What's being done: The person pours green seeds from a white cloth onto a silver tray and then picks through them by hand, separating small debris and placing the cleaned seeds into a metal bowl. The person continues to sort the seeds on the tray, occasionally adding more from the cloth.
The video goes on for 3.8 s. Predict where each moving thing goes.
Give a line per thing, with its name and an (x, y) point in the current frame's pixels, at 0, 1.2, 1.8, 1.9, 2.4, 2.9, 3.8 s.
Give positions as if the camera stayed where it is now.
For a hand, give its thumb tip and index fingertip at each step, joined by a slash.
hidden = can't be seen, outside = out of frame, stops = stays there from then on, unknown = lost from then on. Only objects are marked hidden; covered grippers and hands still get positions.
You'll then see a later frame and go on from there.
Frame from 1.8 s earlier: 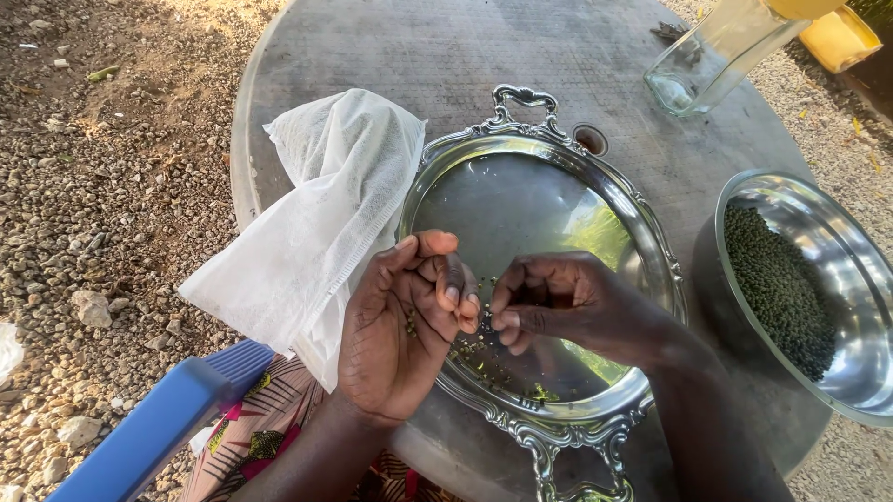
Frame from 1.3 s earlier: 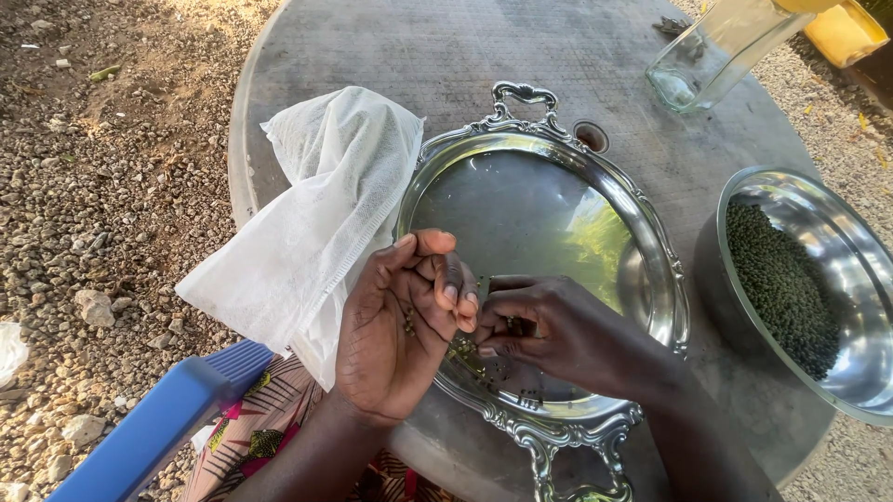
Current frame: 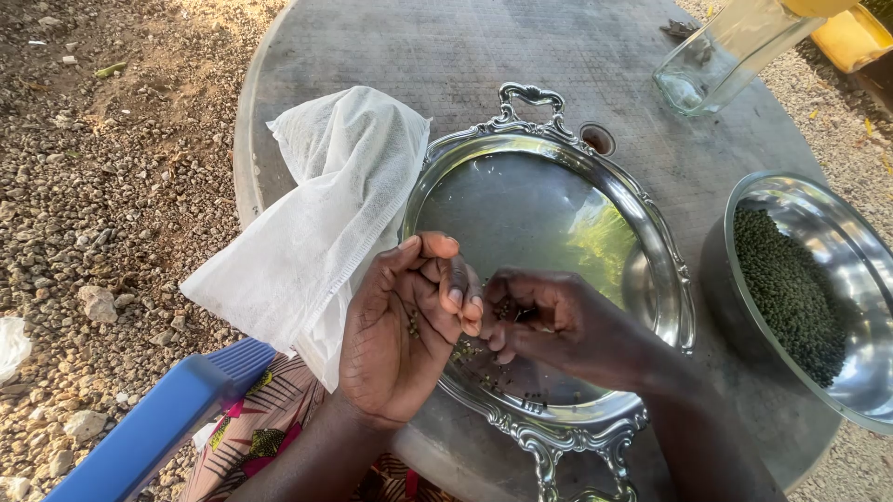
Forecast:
left hand: (410, 246)/(454, 253) (420, 253)/(452, 266) (405, 241)/(440, 252) (400, 237)/(434, 252) (424, 212)/(445, 251) (526, 128)/(516, 203) (431, 231)/(471, 220)
right hand: (491, 339)/(477, 321) (877, 230)/(887, 225) (533, 287)/(530, 283) (497, 327)/(490, 321) (461, 341)/(458, 340) (537, 259)/(531, 261) (532, 293)/(534, 284)

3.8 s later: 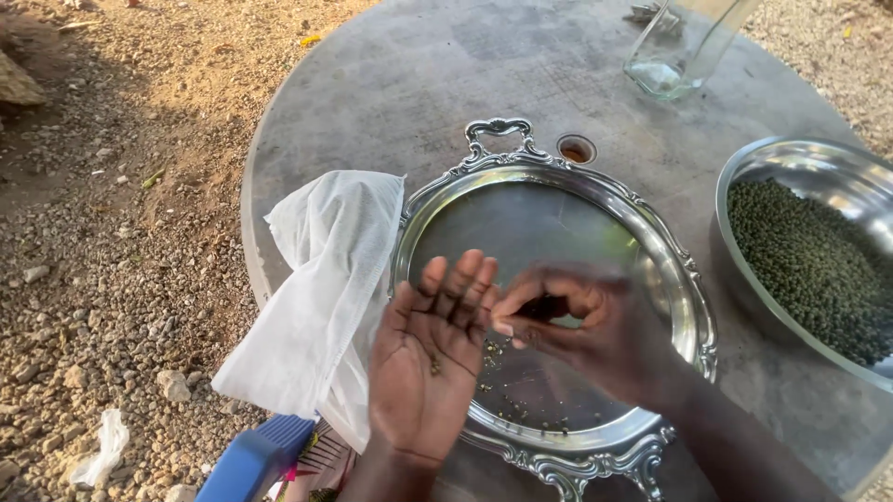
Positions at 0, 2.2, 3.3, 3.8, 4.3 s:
white cloth bag: (321, 296) (347, 272) (338, 281) (328, 292) (328, 292)
left hand: (404, 287)/(436, 271) (344, 378)/(294, 296) (330, 351)/(313, 301) (385, 495)/(374, 442) (388, 372)/(394, 345)

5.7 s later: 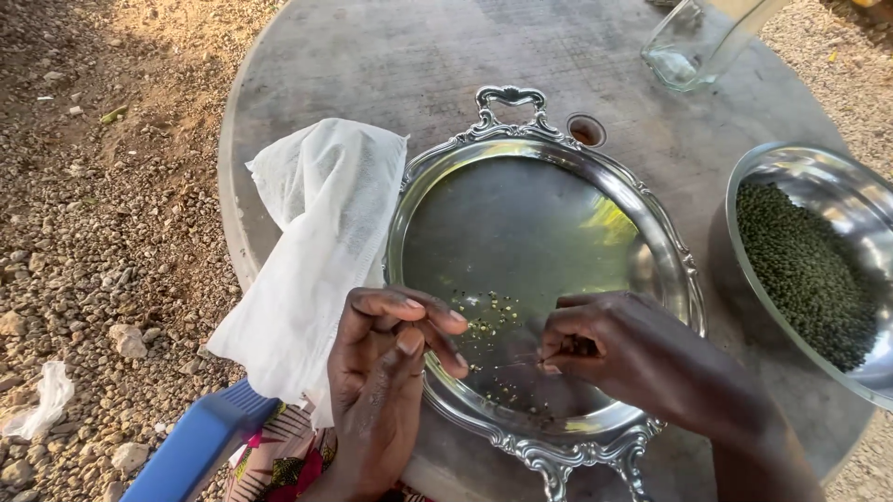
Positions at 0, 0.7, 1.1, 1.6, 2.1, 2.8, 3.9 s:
left hand: (409, 334)/(417, 321) (397, 332)/(407, 321) (391, 331)/(399, 325) (392, 336)/(400, 328) (388, 333)/(401, 328) (392, 333)/(401, 328) (397, 335)/(402, 328)
right hand: (544, 368)/(550, 374) (532, 324)/(523, 324) (478, 332)/(479, 328) (535, 292)/(540, 299) (477, 303)/(478, 298) (498, 317)/(483, 314) (541, 301)/(523, 301)

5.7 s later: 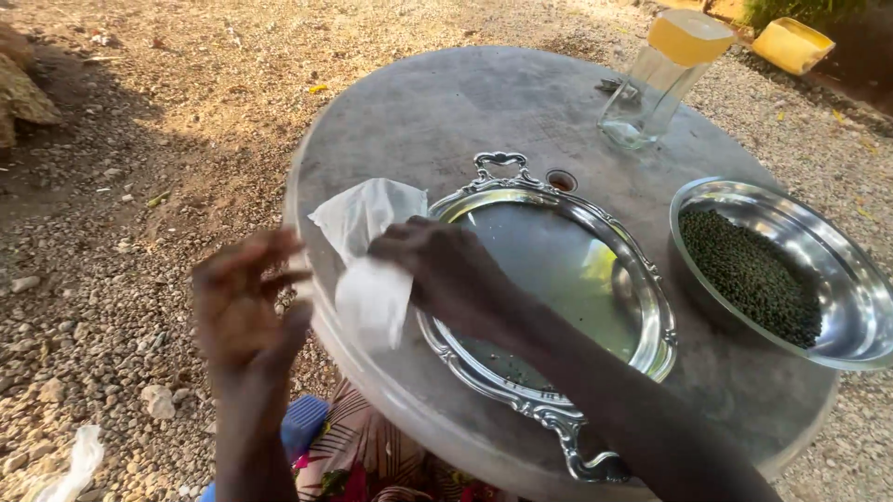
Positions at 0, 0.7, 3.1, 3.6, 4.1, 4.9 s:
white cloth bag: (371, 254) (352, 284) (708, 368) (716, 362) (712, 355) (749, 310)
left hand: (298, 311)/(250, 270) (391, 217)/(363, 192) (671, 293)/(736, 318) (669, 275)/(723, 293) (710, 285)/(707, 283) (803, 207)/(803, 217)
right hand: (415, 279)/(376, 272) (336, 243)/(322, 209) unknown

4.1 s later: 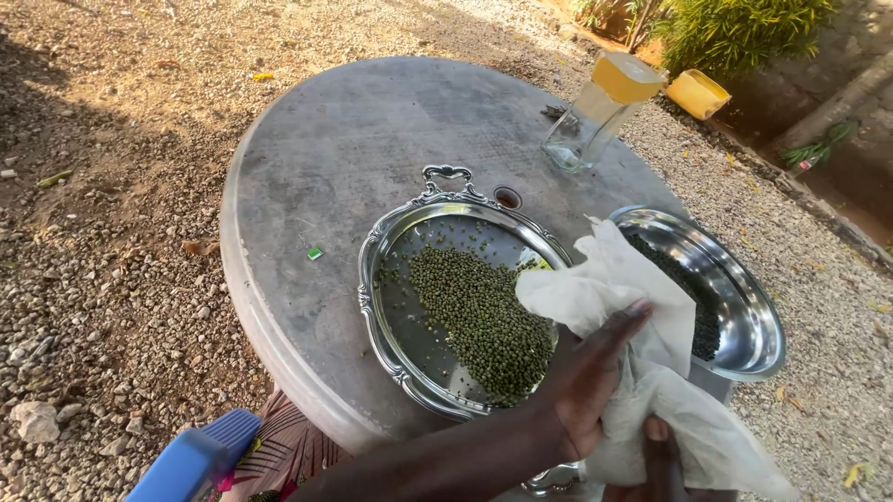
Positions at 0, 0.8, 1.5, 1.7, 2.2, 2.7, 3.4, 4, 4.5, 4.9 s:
white cloth bag: (649, 370) (672, 328) (512, 161) (386, 163) (321, 173) (335, 213) (318, 222) stops
left hand: (648, 305)/(644, 302) (731, 241)/(727, 249) outside/(582, 20) outside (329, 116)/(330, 105) (389, 227)/(359, 211) (411, 300)/(410, 290) (405, 302)/(410, 294) (416, 307)/(422, 302) (410, 304)/(415, 298)

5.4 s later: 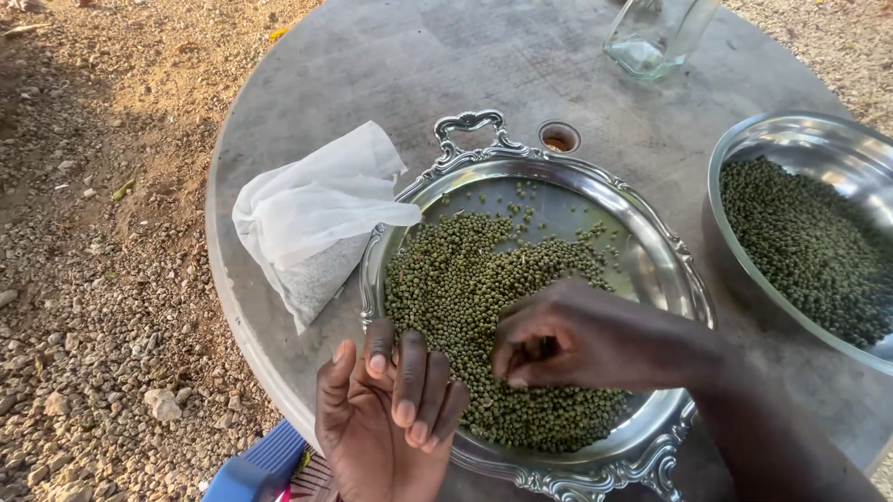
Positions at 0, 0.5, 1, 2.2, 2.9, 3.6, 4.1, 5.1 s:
left hand: (353, 346)/(378, 379) (351, 350)/(374, 391) (357, 356)/(380, 396) (474, 222)/(477, 219) (464, 234)/(483, 238) (483, 226)/(473, 218) (463, 242)/(482, 241) (482, 263)/(470, 255)
right hand: (513, 375)/(502, 372) (520, 261)/(513, 248) (517, 257)/(523, 253) (508, 236)/(503, 221) (503, 259)/(498, 251) (525, 211)/(514, 220) (503, 261)/(491, 243) (492, 258)/(485, 247)

